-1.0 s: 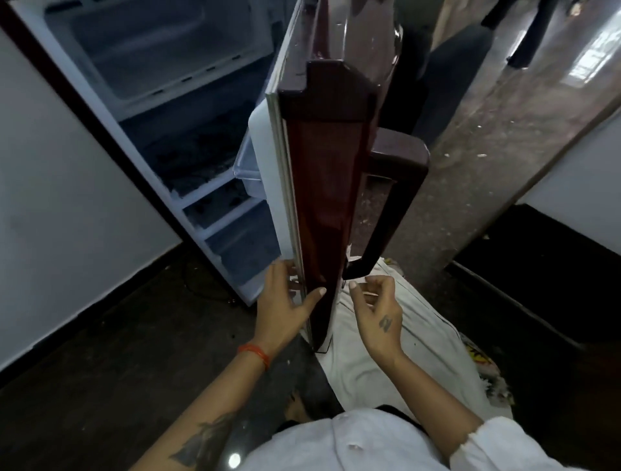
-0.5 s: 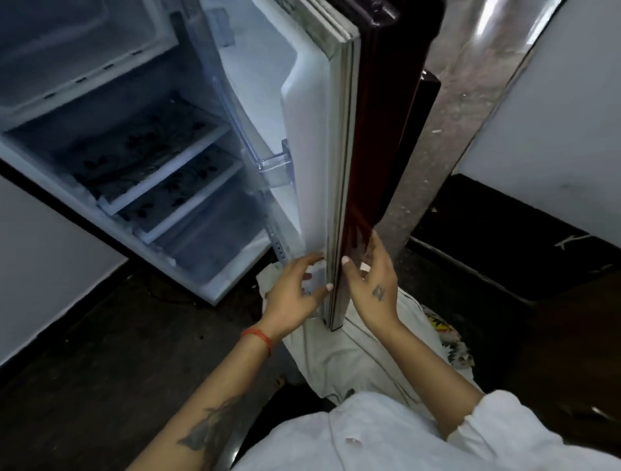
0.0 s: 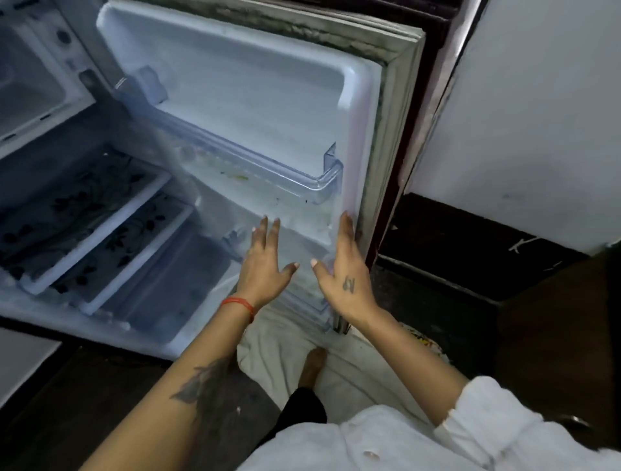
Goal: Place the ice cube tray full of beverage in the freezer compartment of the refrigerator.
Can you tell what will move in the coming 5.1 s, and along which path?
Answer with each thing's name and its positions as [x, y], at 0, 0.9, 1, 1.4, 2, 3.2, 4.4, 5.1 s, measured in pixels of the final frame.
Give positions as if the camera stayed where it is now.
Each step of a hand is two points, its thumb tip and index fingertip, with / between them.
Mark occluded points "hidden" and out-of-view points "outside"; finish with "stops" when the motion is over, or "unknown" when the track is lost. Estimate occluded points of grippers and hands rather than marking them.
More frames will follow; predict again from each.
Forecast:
maroon refrigerator door: [272, 175] [282, 139] [285, 138] [319, 158] hidden hidden [300, 125] [300, 125]
white ice cube tray with orange beverage: hidden hidden hidden hidden hidden outside [539, 278] [277, 196]
left hand: [297, 260]/[275, 216] [333, 202]/[330, 160] [331, 198]/[331, 158] [405, 231]/[408, 197] outside outside [442, 247]/[440, 243] [217, 224]/[219, 218]
right hand: [314, 257]/[344, 212] [362, 170]/[384, 137] [370, 186]/[390, 157] [468, 272]/[491, 244] outside unknown

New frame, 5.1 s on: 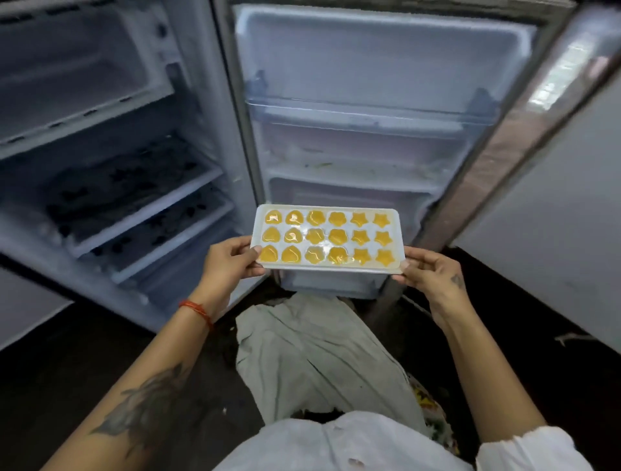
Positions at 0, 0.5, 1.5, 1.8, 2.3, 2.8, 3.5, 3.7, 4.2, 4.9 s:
maroon refrigerator door: [364, 155] [364, 155] [364, 155] [364, 155] [364, 155] [364, 155] [364, 155] [364, 155] [366, 156] [286, 205]
white ice cube tray with orange beverage: [327, 238] [202, 216] [55, 101] [52, 91] stops
left hand: [259, 248]/[261, 240] [138, 253]/[138, 248] outside outside outside [46, 143]/[16, 131] [293, 221]/[289, 208] [343, 211]/[333, 188] [416, 200]/[380, 173] [213, 319]/[243, 289]
right hand: [400, 266]/[400, 252] [277, 213]/[274, 205] [138, 94]/[137, 93] [128, 89]/[122, 80] [121, 87]/[119, 84] [133, 103]/[130, 89] [327, 188]/[322, 176] [429, 133]/[430, 111] [438, 166]/[445, 129] [278, 370]/[241, 360]

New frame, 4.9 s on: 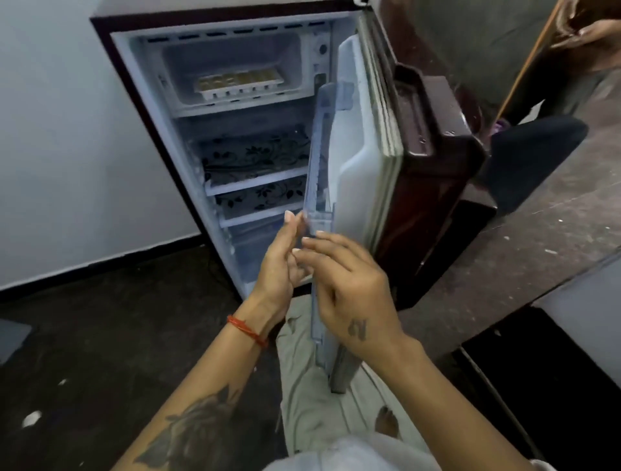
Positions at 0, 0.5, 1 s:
maroon refrigerator door: [369, 194] [295, 161] [281, 151]
left hand: [295, 216]/[317, 219] [223, 211]/[205, 192] [167, 167]/[149, 160]
right hand: [323, 263]/[303, 245] [253, 233]/[274, 192] [187, 190]/[194, 167]

